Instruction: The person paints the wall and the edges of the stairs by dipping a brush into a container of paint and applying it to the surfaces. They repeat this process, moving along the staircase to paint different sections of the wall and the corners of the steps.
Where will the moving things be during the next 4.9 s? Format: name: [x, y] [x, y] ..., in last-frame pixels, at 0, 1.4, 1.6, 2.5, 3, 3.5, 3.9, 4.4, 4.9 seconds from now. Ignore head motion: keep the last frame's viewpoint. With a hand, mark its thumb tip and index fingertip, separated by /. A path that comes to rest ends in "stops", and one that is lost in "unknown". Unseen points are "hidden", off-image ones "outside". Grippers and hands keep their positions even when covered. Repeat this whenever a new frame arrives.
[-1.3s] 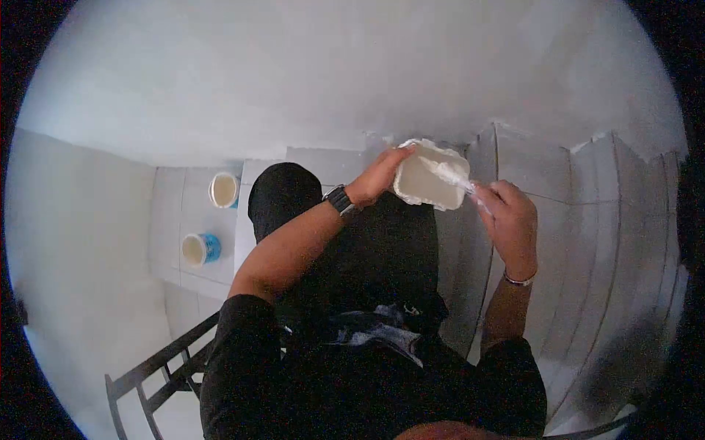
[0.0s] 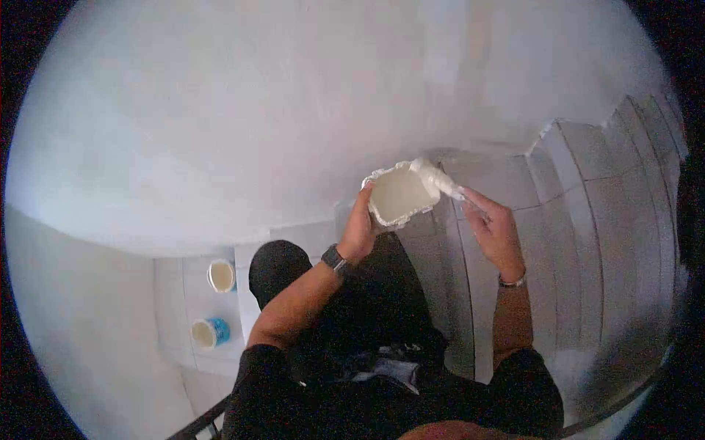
paintbrush: [449, 187] outside [512, 56] [509, 79] outside [477, 119] outside [476, 122] hidden
right hand: [467, 204]/[465, 187] [555, 34]/[550, 10] [526, 83]/[523, 66] [521, 102]/[520, 94] [534, 15]/[529, 10] [487, 138]/[487, 133] outside [488, 128]/[489, 128] outside

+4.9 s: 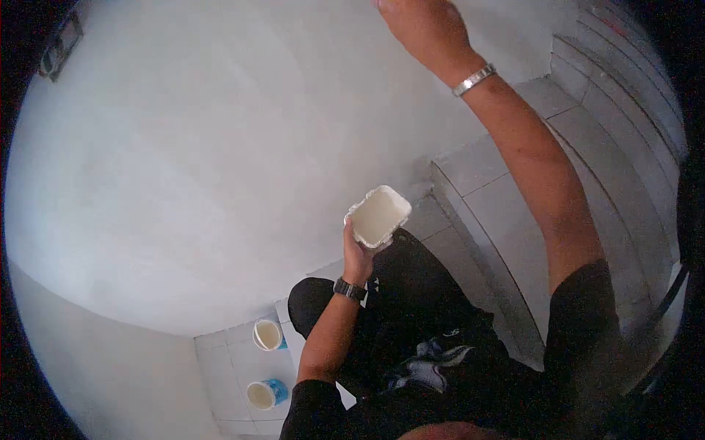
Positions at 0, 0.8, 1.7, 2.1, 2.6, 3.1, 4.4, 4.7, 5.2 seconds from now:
white rectangular paint container: [378, 217] [378, 216] [378, 217] [378, 215] [378, 217] [378, 216] [358, 251] [263, 300] [327, 253]
paintbrush: hidden hidden [380, 53] [408, 59] [433, 129] hidden [509, 257] [501, 248] [480, 328]
left hand: [349, 220]/[368, 210] [349, 217]/[368, 208] [350, 219]/[368, 209] [349, 218]/[369, 210] [349, 220]/[367, 210] [349, 220]/[367, 209] [318, 230]/[346, 236] [221, 259]/[260, 267] [269, 191]/[327, 217]
right hand: [386, 9]/[388, 7] [406, 15]/[410, 16] [405, 70]/[408, 73] [429, 63]/[431, 65] [446, 130]/[447, 132] outside [508, 265]/[515, 264] [502, 256]/[511, 255] [471, 351]/[469, 347]

